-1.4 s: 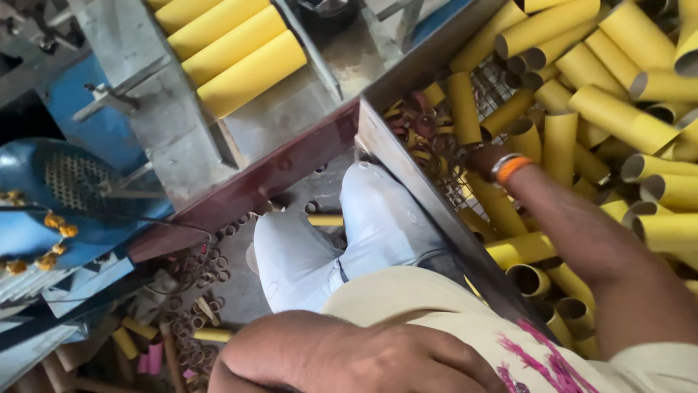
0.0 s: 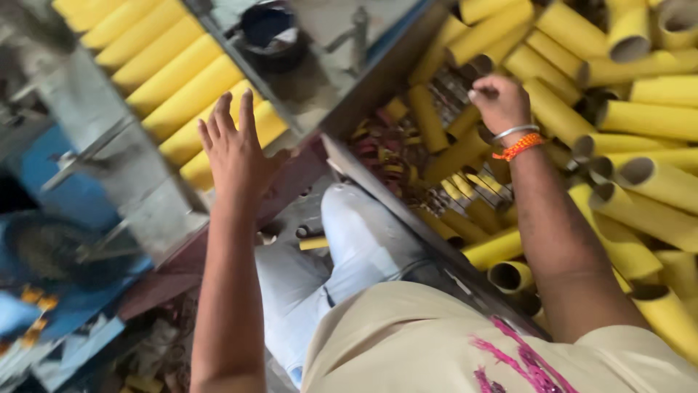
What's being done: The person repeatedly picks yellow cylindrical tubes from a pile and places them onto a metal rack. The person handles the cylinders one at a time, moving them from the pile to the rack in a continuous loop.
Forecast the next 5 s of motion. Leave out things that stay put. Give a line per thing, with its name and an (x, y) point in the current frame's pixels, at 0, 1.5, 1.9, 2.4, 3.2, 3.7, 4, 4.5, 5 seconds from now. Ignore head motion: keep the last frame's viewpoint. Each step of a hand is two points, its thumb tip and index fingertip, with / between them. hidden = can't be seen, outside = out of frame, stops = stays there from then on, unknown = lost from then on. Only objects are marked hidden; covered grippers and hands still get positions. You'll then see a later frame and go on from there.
pair of yellow tubes: hidden (441, 116) (360, 110) (229, 142) (193, 108) stops
pair of yellow tubes: hidden hidden hidden hidden (532, 127) (530, 131) (467, 78) (290, 110) (239, 131)
left hand: (296, 156)/(251, 93) (417, 167)/(406, 163) (374, 164)/(316, 94) (269, 167)/(218, 111) (414, 175)/(411, 142) (416, 174)/(410, 142) (402, 152)/(373, 107) (159, 166)/(140, 155) (282, 174)/(199, 98)
right hand: (470, 94)/(473, 89) (475, 111)/(493, 87) (426, 75)/(421, 44) (261, 98)/(258, 94) (467, 171)/(472, 147) (472, 146)/(476, 150) (523, 74)/(528, 55) (341, 71)/(333, 45) (271, 114)/(250, 98)

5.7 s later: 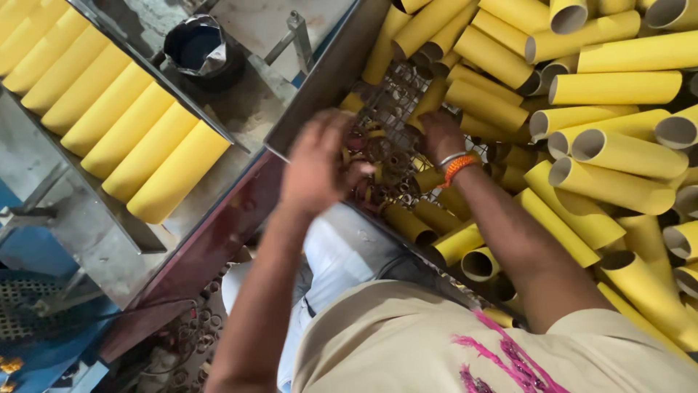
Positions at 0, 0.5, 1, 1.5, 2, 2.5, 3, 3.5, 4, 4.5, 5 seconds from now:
pair of yellow tubes: hidden hidden (446, 168) (300, 100) (191, 148) (192, 162) (80, 96) stops
pair of yellow tubes: hidden hidden hidden hidden hidden hidden hidden (410, 170) (404, 119) (259, 113) (170, 151)
left hand: (371, 170)/(347, 116) (393, 174)/(380, 143) (392, 168)/(378, 127) (336, 174)/(252, 102) (253, 165)/(152, 112) (235, 170)/(161, 126) (374, 167)/(363, 135) (372, 170)/(361, 144) (362, 169)/(357, 156) (218, 206)/(207, 200) (207, 189)/(83, 143)
right hand: (421, 136)/(418, 119) (457, 150)/(461, 144) (446, 130)/(437, 128) (356, 60)/(360, 51) (211, 101)/(197, 81) (298, 88)/(299, 80) (402, 165)/(400, 148) (382, 133)/(381, 107) (425, 94)/(427, 83) (314, 54)/(308, 26) (188, 104)/(170, 86)

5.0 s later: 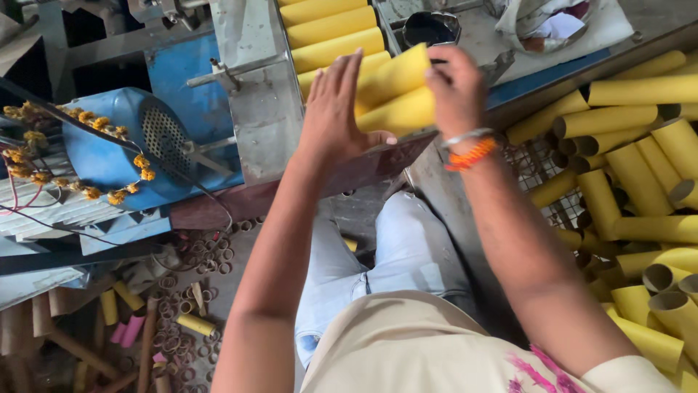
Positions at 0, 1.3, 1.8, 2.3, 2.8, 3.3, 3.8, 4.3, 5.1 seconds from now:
pair of yellow tubes: (387, 96) (350, 65) stops
pair of yellow tubes: hidden (551, 236) (593, 137) (436, 116) (386, 113) (363, 119) (341, 72) stops
pair of yellow tubes: hidden hidden hidden hidden hidden hidden hidden (499, 279) (539, 137)
left hand: (393, 138)/(353, 55) (505, 199)/(509, 178) (522, 175)/(514, 115) (329, 130)/(328, 119) (384, 145)/(349, 67) (395, 144)/(383, 77) (504, 214)/(506, 175) (504, 212)/(502, 182) (475, 195)/(476, 171)
right hand: (423, 71)/(425, 52) (501, 223)/(503, 223) (652, 150)/(641, 141) (491, 105)/(486, 97) (424, 96)/(421, 79) (518, 135)/(527, 108) (487, 267)/(481, 253) (503, 269)/(494, 260) (589, 131)/(598, 117)

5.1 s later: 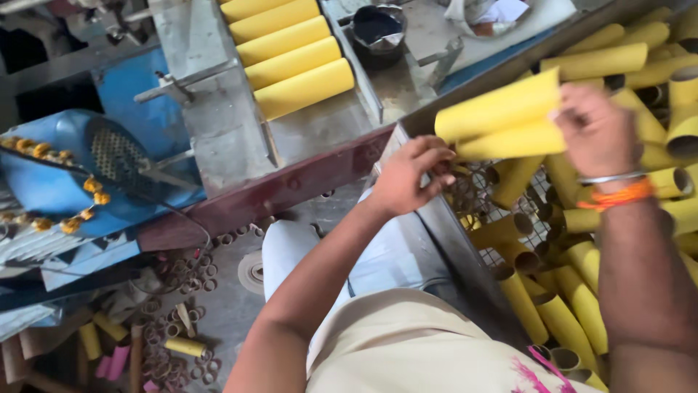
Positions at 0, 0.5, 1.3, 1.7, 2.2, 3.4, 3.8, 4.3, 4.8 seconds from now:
pair of yellow tubes: (504, 118) (389, 87) (310, 77) stops
pair of yellow tubes: hidden hidden hidden hidden hidden (366, 101) (329, 100) (359, 57) (359, 57)
left hand: (448, 181)/(447, 157) (298, 113)/(294, 119) (414, 146)/(408, 88) (466, 188)/(465, 156) (463, 185)/(461, 162) (273, 87)/(261, 55) (341, 135)/(322, 69) (443, 167)/(455, 125) (460, 185)/(460, 164)
right hand: (552, 109)/(559, 94) (442, 62)/(448, 36) (498, 148)/(499, 131) (480, 194)/(486, 183) (488, 224)/(492, 215) (433, 89)/(423, 78) (395, 81)/(379, 65) (472, 187)/(477, 169) (482, 198)/(495, 191)

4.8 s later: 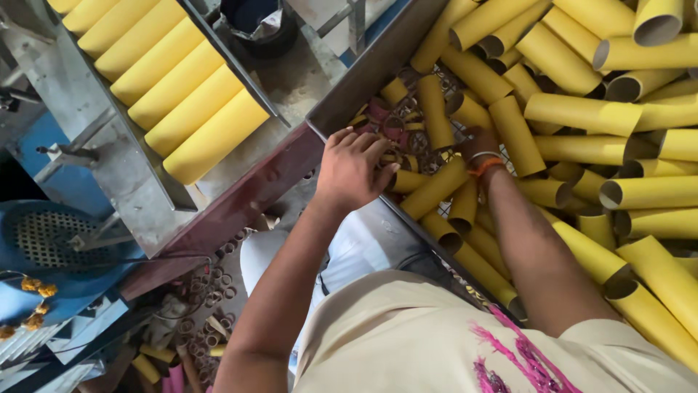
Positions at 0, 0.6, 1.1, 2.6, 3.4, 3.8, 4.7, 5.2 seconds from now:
pair of yellow tubes: (436, 188) (428, 129) (437, 94) (130, 65) stops
pair of yellow tubes: hidden hidden hidden hidden (435, 205) (431, 180) (177, 134) (177, 124)
left hand: (394, 167)/(387, 144) (396, 164)/(391, 146) (397, 171)/(387, 128) (388, 159)/(385, 147) (388, 156)/(381, 145) (390, 169)/(386, 139) (241, 164)/(172, 97) (281, 144)/(245, 93)
right hand: (451, 146)/(463, 133) (446, 149)/(447, 133) (484, 88)/(502, 49) (393, 177)/(387, 166) (449, 228)/(446, 227) (470, 167)/(451, 167) (244, 84)/(228, 79) (473, 107)/(473, 99)

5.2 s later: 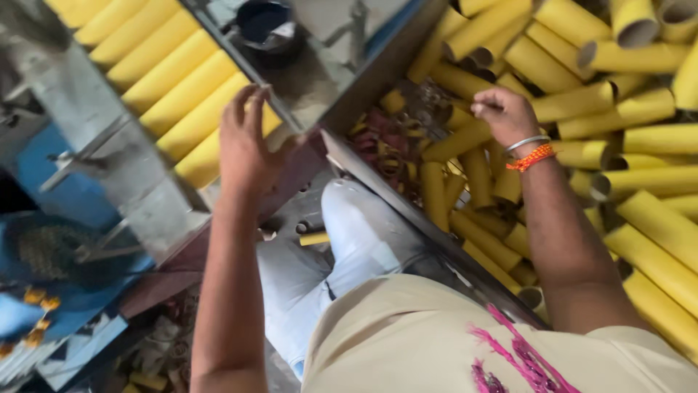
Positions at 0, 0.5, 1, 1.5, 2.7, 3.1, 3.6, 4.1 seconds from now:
pair of yellow tubes: (460, 85) (460, 85) (465, 93) (463, 87) (219, 128) (189, 111) stops
pair of yellow tubes: hidden hidden hidden hidden hidden (435, 190) (437, 190) (366, 165)
left hand: (303, 141)/(271, 92) (410, 171)/(402, 148) (408, 168)/(399, 151) (407, 162)/(395, 157) (249, 138)/(205, 95) (411, 170)/(403, 136) (402, 163)/(392, 144) (372, 166)/(366, 146)
right hand: (475, 109)/(474, 101) (468, 117)/(466, 94) (440, 122)/(440, 118) (469, 114)/(466, 104) (357, 76)/(358, 75) (426, 167)/(428, 157) (441, 177)/(439, 152) (449, 114)/(447, 107)

